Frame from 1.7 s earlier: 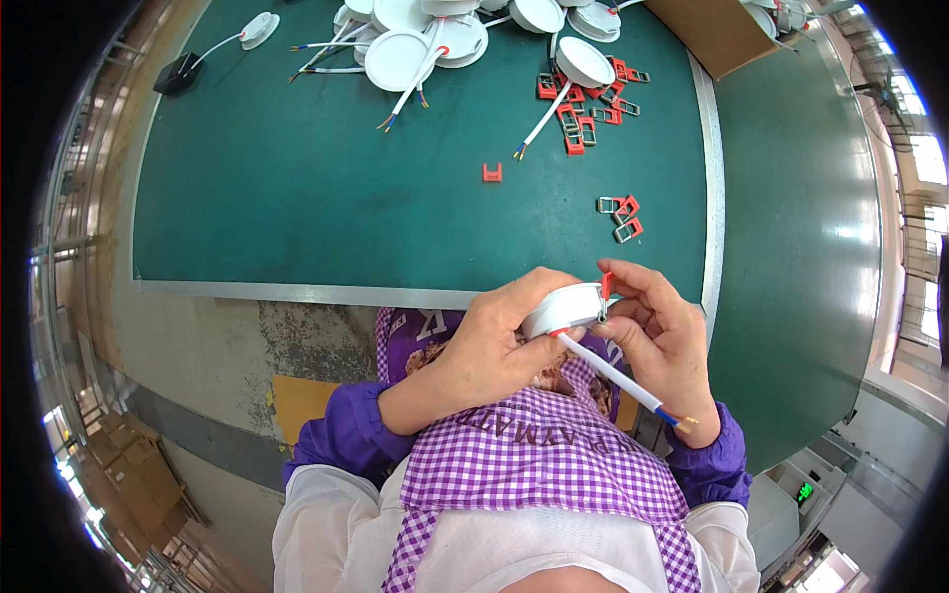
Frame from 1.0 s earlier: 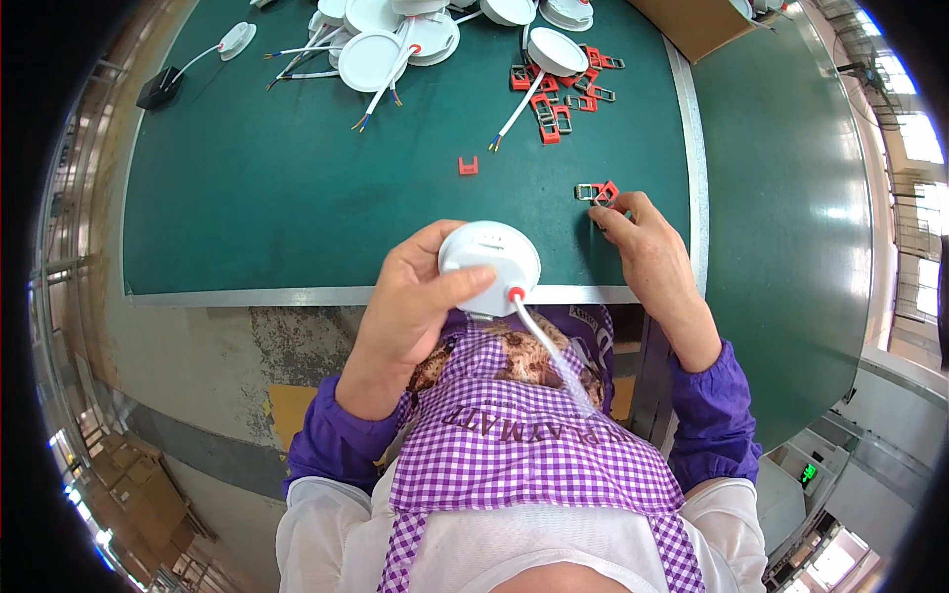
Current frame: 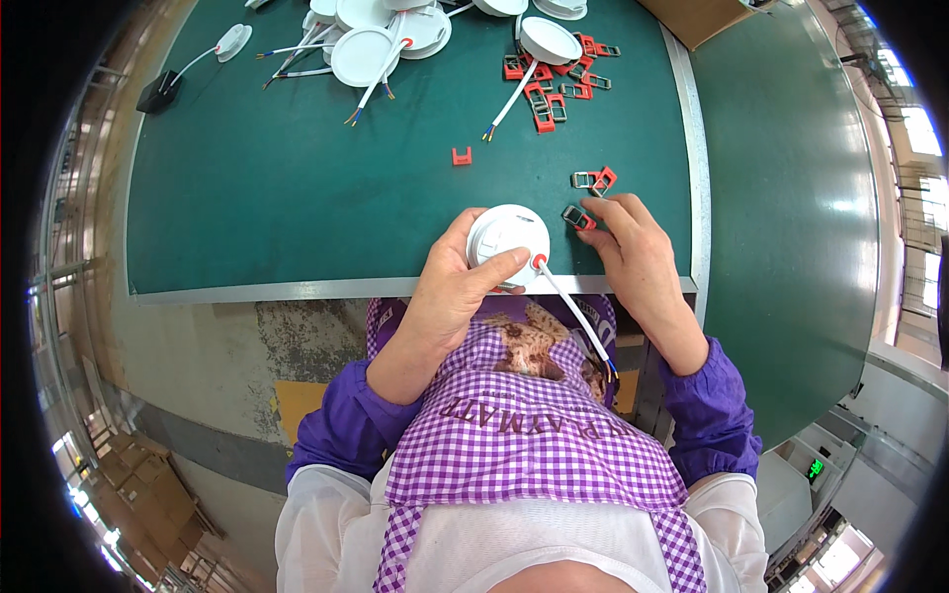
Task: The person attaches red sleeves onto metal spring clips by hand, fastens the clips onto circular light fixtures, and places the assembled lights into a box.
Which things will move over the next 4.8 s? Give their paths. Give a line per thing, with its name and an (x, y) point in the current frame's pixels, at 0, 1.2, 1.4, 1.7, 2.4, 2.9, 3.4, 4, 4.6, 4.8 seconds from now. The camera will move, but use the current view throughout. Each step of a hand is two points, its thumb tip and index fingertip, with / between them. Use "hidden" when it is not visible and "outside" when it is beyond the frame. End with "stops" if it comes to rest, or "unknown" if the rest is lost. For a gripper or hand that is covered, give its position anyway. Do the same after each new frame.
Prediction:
white round light fixture with cable: (509, 245) (518, 236) (522, 238) (531, 232) (541, 267) (527, 221) hidden hidden hidden hidden
metal spring clip with red sleeve: (578, 218) (522, 224) (526, 228) (536, 223) (556, 245) (545, 178) hidden hidden hidden hidden
left hand: (524, 249)/(515, 222) (540, 251)/(526, 216) (537, 253)/(526, 216) (539, 249)/(532, 212) (543, 287)/(551, 244) (551, 254)/(548, 207) unknown
right hand: (590, 229)/(592, 206) (561, 239)/(560, 223) (569, 240)/(566, 224) (572, 241)/(568, 227) (565, 283)/(575, 222) (562, 226)/(564, 181) unknown

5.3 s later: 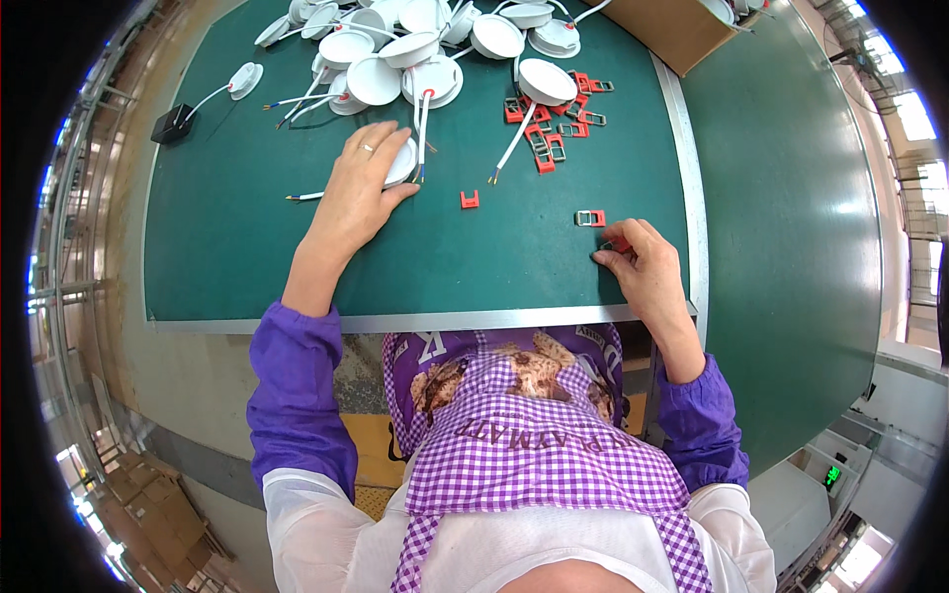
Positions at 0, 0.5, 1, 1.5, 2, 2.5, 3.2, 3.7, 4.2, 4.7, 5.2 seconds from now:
white round light fixture with cable: (391, 159) (477, 256) (512, 276) (511, 268) (510, 267) (513, 267) (500, 257) (505, 250) (512, 250) (531, 257) (579, 267)
metal spring clip with red sleeve: (615, 245) (599, 232) (595, 248) (591, 237) (555, 248) (560, 260) (537, 247) (564, 224) (549, 237) (571, 243) (619, 255)
left hand: (408, 181)/(404, 127) (476, 257)/(474, 229) (509, 275)/(512, 255) (516, 272)/(514, 248) (520, 268)/(504, 252) (520, 269)/(512, 246) (525, 266)/(506, 245) (534, 267)/(514, 244) (534, 260)/(513, 239) (555, 275)/(538, 251) (598, 291)/(592, 254)
right hand: (602, 255)/(613, 235) (606, 227)/(593, 223) (598, 231)/(587, 224) (587, 233)/(592, 225) (567, 243)/(561, 232) (564, 259)/(554, 249) (552, 266)/(549, 253) (567, 250)/(568, 241) (558, 260)/(556, 246) (571, 268)/(581, 235) (608, 282)/(611, 243)

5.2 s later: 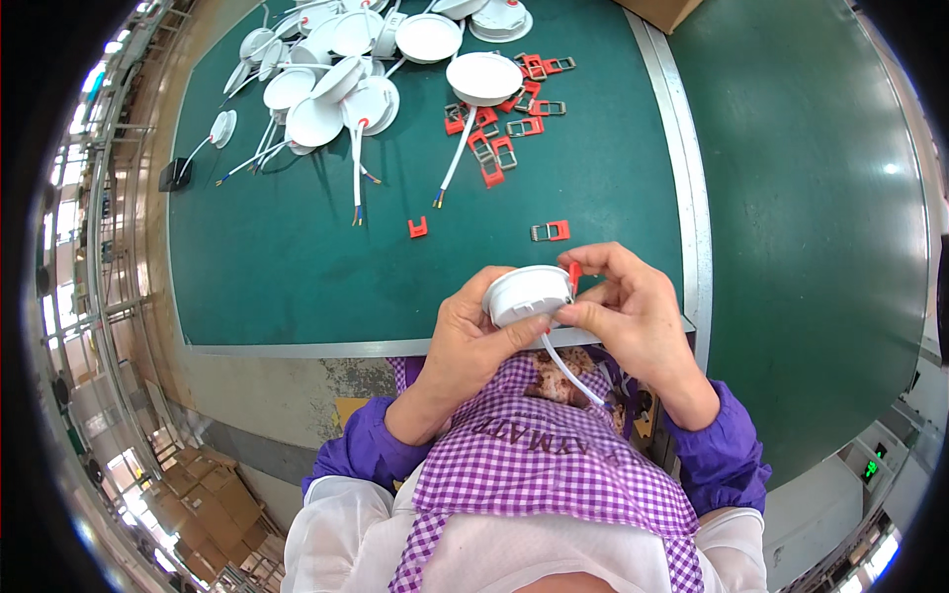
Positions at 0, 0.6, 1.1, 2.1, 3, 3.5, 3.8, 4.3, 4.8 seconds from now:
white round light fixture with cable: (528, 295) (466, 259) (463, 264) (461, 260) (459, 267) (471, 299) (480, 312) (552, 155) hidden
metal spring clip with red sleeve: (574, 279) (503, 247) (507, 269) (428, 289) (429, 299) (434, 325) (440, 337) (507, 182) hidden
metal spring clip with red sleeve: (550, 231) (550, 231) (555, 230) (501, 228) (490, 247) (513, 277) (522, 283) hidden hidden
left hand: (547, 323)/(542, 280) (450, 273)/(462, 236) (459, 312)/(463, 234) (465, 284)/(465, 238) (474, 287)/(460, 255) (482, 333)/(476, 293) (489, 340)/(483, 295) (465, 288)/(447, 232) (386, 205)/(380, 178)
right hand: (560, 311)/(569, 262) (550, 236)/(548, 205) (559, 229)/(554, 209) (508, 235)/(505, 217) (496, 272)/(499, 258) (512, 304)/(522, 240) (515, 308)/(516, 254) (597, 134)/(591, 109) (554, 46)/(559, 27)

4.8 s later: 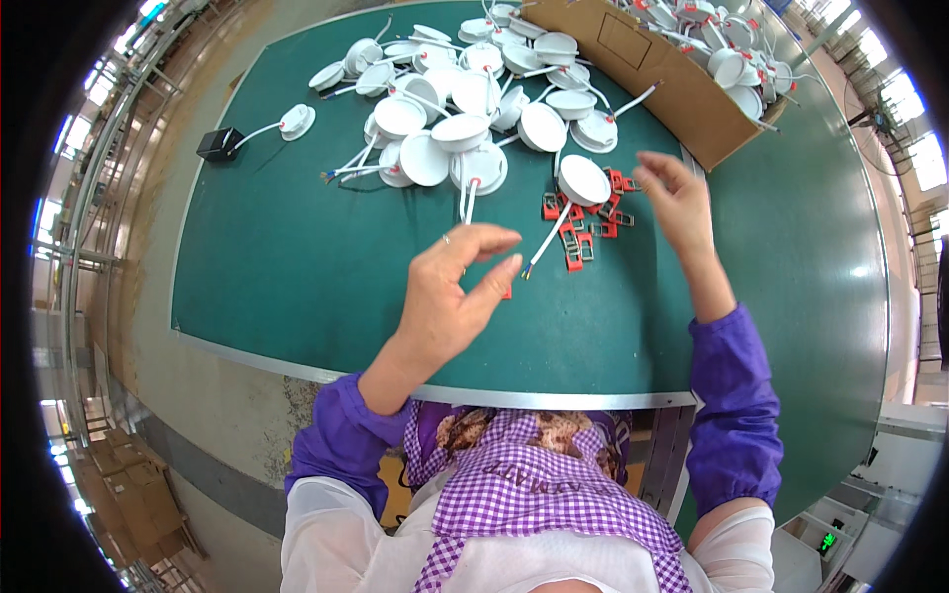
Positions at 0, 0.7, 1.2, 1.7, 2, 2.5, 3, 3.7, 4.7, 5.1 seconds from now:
white round light fixture with cable: (583, 179) (565, 227) (494, 252) (512, 305) (516, 299) (519, 300) (520, 297) (537, 330) (498, 314) (417, 313)
metal spring clip with red sleeve: hidden (581, 160) (580, 163) (592, 196) (574, 278) (554, 301) (557, 293) (574, 319) (516, 351) (438, 349)
pile of red-sleeved spring clips: (589, 221) (589, 274) (566, 259) stops
left hand: (513, 262)/(514, 238) (568, 259)/(571, 213) (442, 231)/(503, 225) (504, 305)/(515, 285) (516, 306)/(508, 292) (537, 314)/(516, 282) (539, 313)/(516, 282) (553, 346)/(533, 319) (503, 335)/(493, 301) (426, 327)/(413, 302)
right hand: (641, 171)/(645, 155) (596, 248)/(596, 224) (595, 163)/(594, 152) (597, 203)/(602, 198) (582, 286)/(586, 277) (562, 319)/(564, 304) (568, 313)/(571, 295) (576, 340)/(589, 299) (567, 338)/(568, 323) (558, 284)/(559, 272)

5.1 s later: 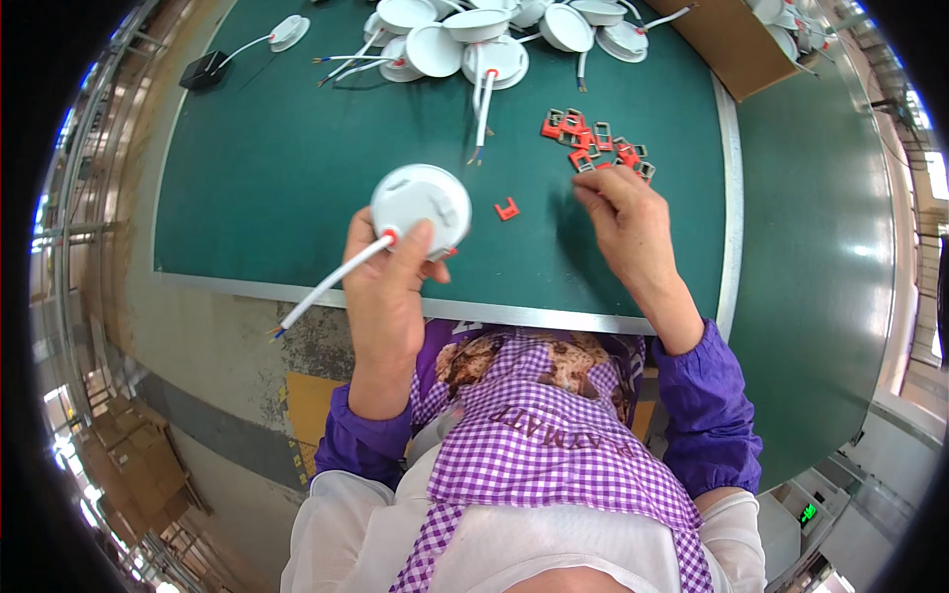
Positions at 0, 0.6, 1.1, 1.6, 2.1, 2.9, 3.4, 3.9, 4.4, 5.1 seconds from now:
white round light fixture with cable: (421, 212) (476, 240) (505, 249) (513, 246) (519, 240) (541, 245) (558, 265) (570, 281) hidden hidden
white round light fixture with cable: (476, 24) (476, 24) (476, 24) (476, 24) (476, 24) (476, 24) (476, 24) (476, 24) (487, 21) (453, 61)
white round light fixture with cable: (495, 61) (495, 61) (495, 61) (495, 61) (495, 61) (495, 61) (495, 61) (495, 61) (495, 61) (506, 94)
metal spring clip with red sleeve: (446, 254) hidden hidden hidden hidden (505, 279) (518, 287) (528, 299) hidden hidden
metal spring clip with red sleeve: hidden hidden hidden (575, 132) (585, 173) (577, 229) (598, 247) (608, 262) hidden hidden
left hand: (432, 227)/(417, 200) (464, 238)/(460, 212) (510, 250)/(498, 224) (524, 254)/(513, 225) (531, 251)/(519, 218) (557, 262)/(544, 226) (564, 288)/(566, 252) (584, 304)/(582, 265) (460, 46)/(487, 3) (462, 84)/(464, 49)
right hand: (583, 190)/(584, 177) (583, 141)/(578, 130) (605, 85)/(604, 78) (577, 132)/(589, 123) (598, 174)/(596, 164) (588, 254)/(591, 237) (594, 275)/(607, 222) (602, 289)/(602, 245) (825, 3)/outside (548, 138)/(558, 117)

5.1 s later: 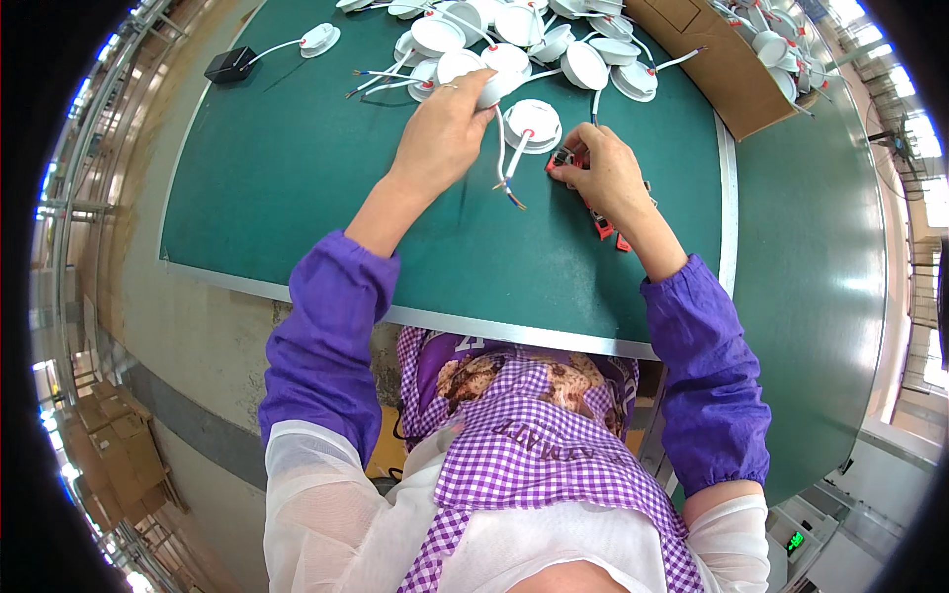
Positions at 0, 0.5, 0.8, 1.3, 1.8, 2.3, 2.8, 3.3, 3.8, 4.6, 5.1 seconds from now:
white round light fixture with cable: (483, 89) (508, 187) (550, 224) (584, 240) (606, 283) (610, 319) (569, 315) (561, 293) (538, 264) (550, 264) (558, 267)
metal spring clip with red sleeve: (558, 160) (584, 165) (581, 198) (617, 227) (638, 267) (644, 295) (576, 285) (521, 270) (519, 279) (515, 294) (517, 293)
metal spring clip with red sleeve: hidden hidden (567, 162) (567, 162) (567, 162) (567, 162) (567, 162) (582, 180) (598, 200) (587, 256) (596, 252)
left hand: (491, 112)/(496, 79) (505, 197)/(500, 176) (561, 238)/(545, 209) (591, 262)/(578, 224) (605, 304)/(604, 267) (602, 346)/(610, 309) (567, 323)/(576, 271) (548, 294)/(529, 258) (548, 283)/(544, 251) (566, 287)/(554, 252) (570, 292)/(563, 259)
right hand: (564, 169)/(574, 151) (593, 165)/(594, 155) (602, 212)/(606, 195) (628, 257)/(629, 239) (636, 292)/(651, 241) (634, 326)/(647, 272) (582, 295)/(582, 259) (564, 161)/(573, 159) (615, 212)/(614, 193) (597, 278)/(600, 263) (598, 277)/(607, 256)

